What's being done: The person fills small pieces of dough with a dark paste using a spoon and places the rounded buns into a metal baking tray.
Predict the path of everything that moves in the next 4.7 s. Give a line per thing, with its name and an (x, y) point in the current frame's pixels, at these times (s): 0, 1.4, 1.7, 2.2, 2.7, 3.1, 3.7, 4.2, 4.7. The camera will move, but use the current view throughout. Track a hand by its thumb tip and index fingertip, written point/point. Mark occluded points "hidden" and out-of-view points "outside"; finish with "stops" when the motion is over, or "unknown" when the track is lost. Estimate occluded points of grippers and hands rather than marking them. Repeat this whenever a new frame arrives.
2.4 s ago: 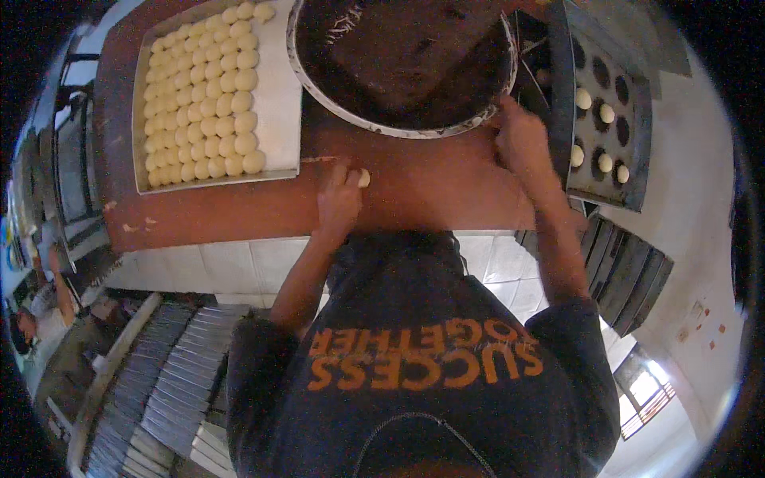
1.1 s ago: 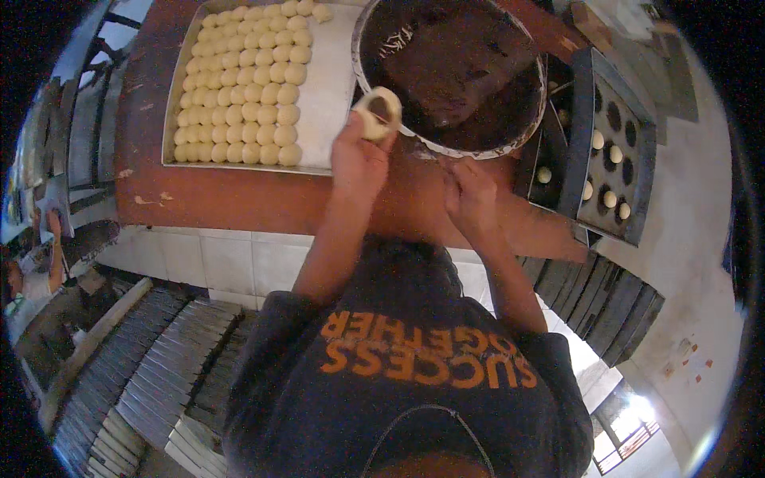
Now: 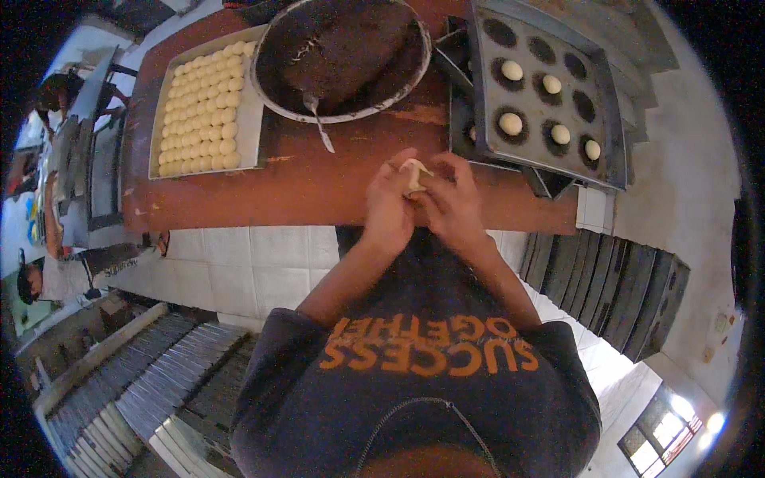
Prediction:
pale dough ball: (414, 177) (459, 189) (452, 184) (417, 169) (399, 181) (481, 180) (569, 226) (568, 235) (642, 121)
left hand: (406, 169)/(411, 155) (468, 192)/(468, 183) (455, 191)/(459, 184) (423, 171)/(434, 171) (409, 183)/(418, 176) (483, 192)/(488, 185) (564, 226)/(573, 210) (566, 248)/(578, 243) (537, 235)/(540, 220)
right hand: (422, 192)/(424, 171) (473, 207)/(479, 195) (460, 200)/(466, 190) (427, 187)/(433, 175) (417, 196)/(424, 184) (490, 202)/(497, 198) (590, 232)/(593, 221) (584, 229)/(571, 222) (626, 123)/(634, 113)

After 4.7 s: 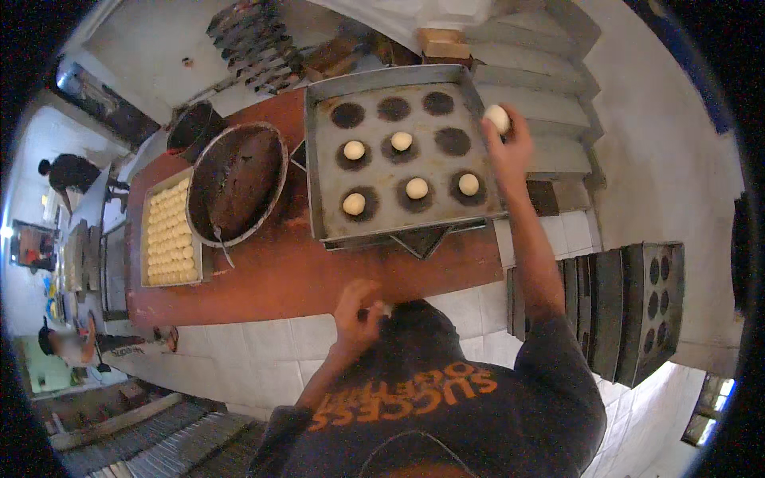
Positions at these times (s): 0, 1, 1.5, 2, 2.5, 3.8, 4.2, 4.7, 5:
metal spoon: (224, 246) (224, 246) (230, 243) (267, 197) hidden (230, 237) stops
pale dough ball: (496, 119) (458, 137) stops
pale dough ball: hidden hidden (201, 206) (214, 279) (269, 294) (218, 242) (229, 254) (269, 301) (260, 295)
left hand: (380, 303)/(375, 288) (195, 224)/(193, 220) (201, 203)/(203, 205) (210, 284)/(219, 278) (268, 297)/(267, 293) (198, 255)/(221, 240) (201, 253)/(233, 236) (280, 299)/(274, 284) (269, 296)/(278, 288)
right hand: (477, 135)/(488, 117) (314, 253)/(315, 241) (251, 266)/(258, 251) (285, 195)/(289, 189) (281, 195)/(282, 192) (224, 237)/(229, 223) (234, 261)/(237, 246) (279, 308)/(278, 295) (274, 308)/(267, 297)

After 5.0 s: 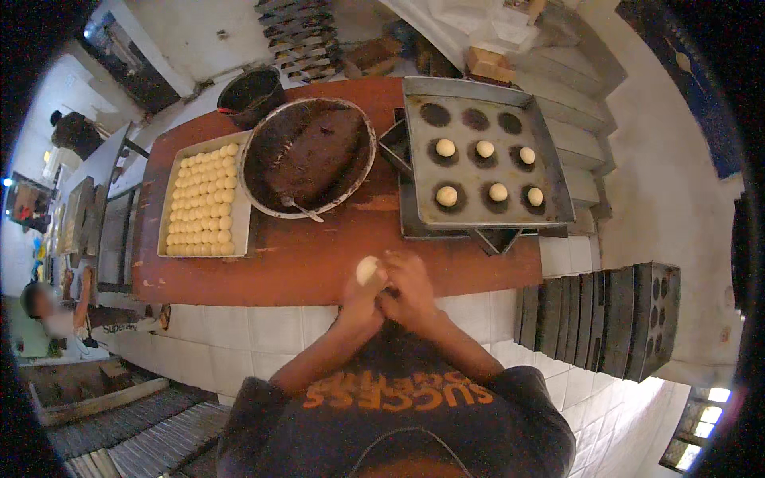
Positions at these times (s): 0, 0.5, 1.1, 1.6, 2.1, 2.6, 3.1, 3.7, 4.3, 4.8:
pale dough ball: (368, 270) (372, 267) (323, 275) (362, 269) (506, 248) (531, 252) (531, 272) (537, 250) (505, 227) (428, 111)
left hand: (381, 271)/(386, 264) (367, 274)/(382, 266) (323, 275)/(339, 272) (369, 274)/(381, 270) (515, 257)/(518, 253) (542, 264)/(539, 256) (539, 276)/(543, 256) (540, 262)/(545, 252) (486, 243)/(475, 221) (381, 298)/(377, 288)
right hand: (385, 285)/(384, 272) (374, 291)/(375, 279) (329, 295)/(327, 284) (373, 289)/(377, 276) (517, 270)/(527, 259) (544, 271)/(553, 263) (563, 274)/(568, 262) (558, 240)/(536, 235) (523, 215)/(500, 213) (436, 113)/(432, 102)

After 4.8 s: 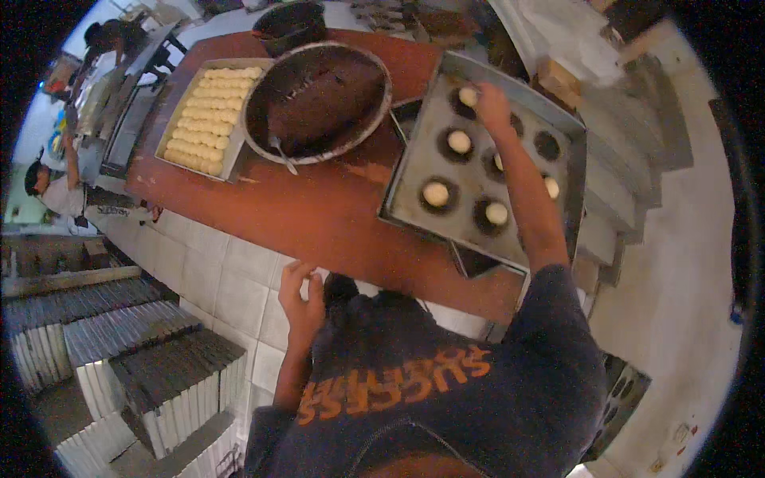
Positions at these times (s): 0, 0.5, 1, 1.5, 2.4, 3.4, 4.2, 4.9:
metal spoon: (283, 155) (283, 155) (288, 152) (301, 151) hidden (304, 138) (298, 157) (298, 157)
pale dough ball: hidden hidden (227, 164) (219, 166) (279, 220) (262, 112) (325, 141) (330, 207)
left hand: (318, 271)/(318, 260) (213, 134)/(214, 129) (242, 151)/(234, 152) (206, 155)/(211, 149) (279, 227)/(280, 221) (237, 111)/(252, 107) (285, 141)/(326, 131) (337, 216)/(349, 208)
right hand: (476, 102)/(476, 89) (434, 77)/(439, 70) (296, 181)/(307, 181) (307, 167)/(313, 161) (376, 108)/(380, 107) (309, 157)/(306, 141) (331, 156)/(341, 140) (334, 229)/(342, 220)

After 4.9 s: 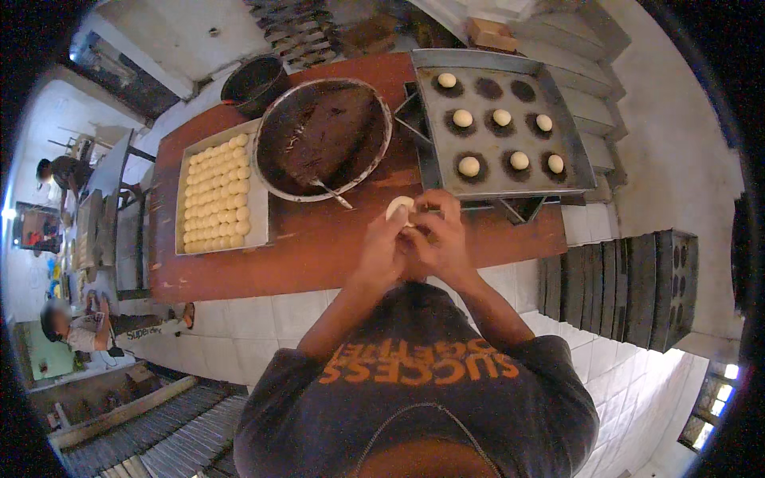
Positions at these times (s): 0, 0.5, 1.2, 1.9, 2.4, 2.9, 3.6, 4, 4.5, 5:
pale dough ball: (400, 210) (346, 239) (349, 261) (468, 209) (550, 200) (555, 209) (530, 180) (496, 84) (483, 86) (483, 86)
left hand: (409, 215)/(413, 206) (348, 237)/(366, 232) (349, 258)/(362, 253) (475, 218)/(471, 206) (547, 211)/(556, 198) (556, 216)/(560, 209) (500, 207)/(492, 190) (447, 243)/(438, 235) (282, 262)/(280, 260) (247, 236)/(242, 238)
right hand: (413, 227)/(419, 214) (358, 256)/(356, 247) (356, 270)/(356, 263) (491, 224)/(495, 213) (558, 194)/(548, 182) (566, 198)/(552, 194) (540, 171)/(523, 169) (500, 76)/(499, 63) (481, 75)/(473, 65) (354, 205)/(363, 189)

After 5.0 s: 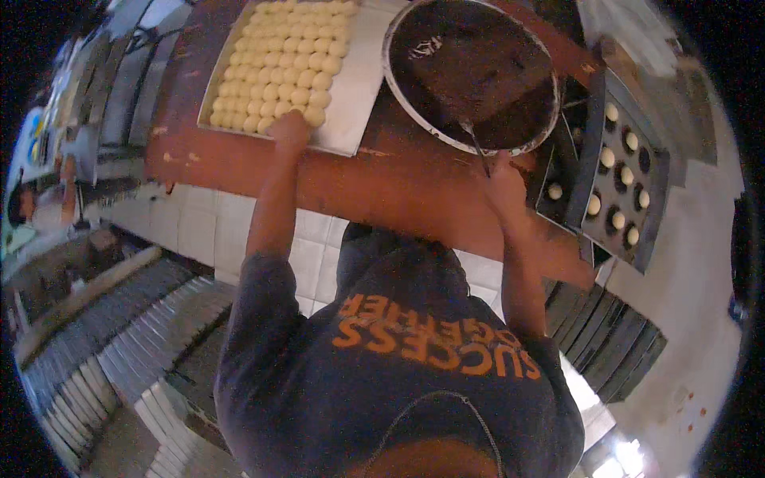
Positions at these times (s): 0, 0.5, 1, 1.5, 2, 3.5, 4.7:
metal spoon: (476, 145) (479, 124) (550, 85) (521, 100) (475, 125) (458, 148) (458, 148)
pale dough ball: hidden (336, 145) (394, 181) (397, 174) (445, 108) (611, 289) (532, 253)
left hand: (308, 128)/(298, 128) (329, 144)/(336, 133) (389, 191)/(388, 180) (402, 183)/(401, 176) (433, 103)/(447, 105) (581, 261)/(579, 229) (500, 223)/(508, 220)
right hand: (481, 168)/(497, 157) (501, 147)/(501, 130) (540, 97)/(541, 97) (522, 128)/(521, 125) (484, 150)/(484, 130) (575, 267)/(592, 253) (507, 246)/(519, 240)

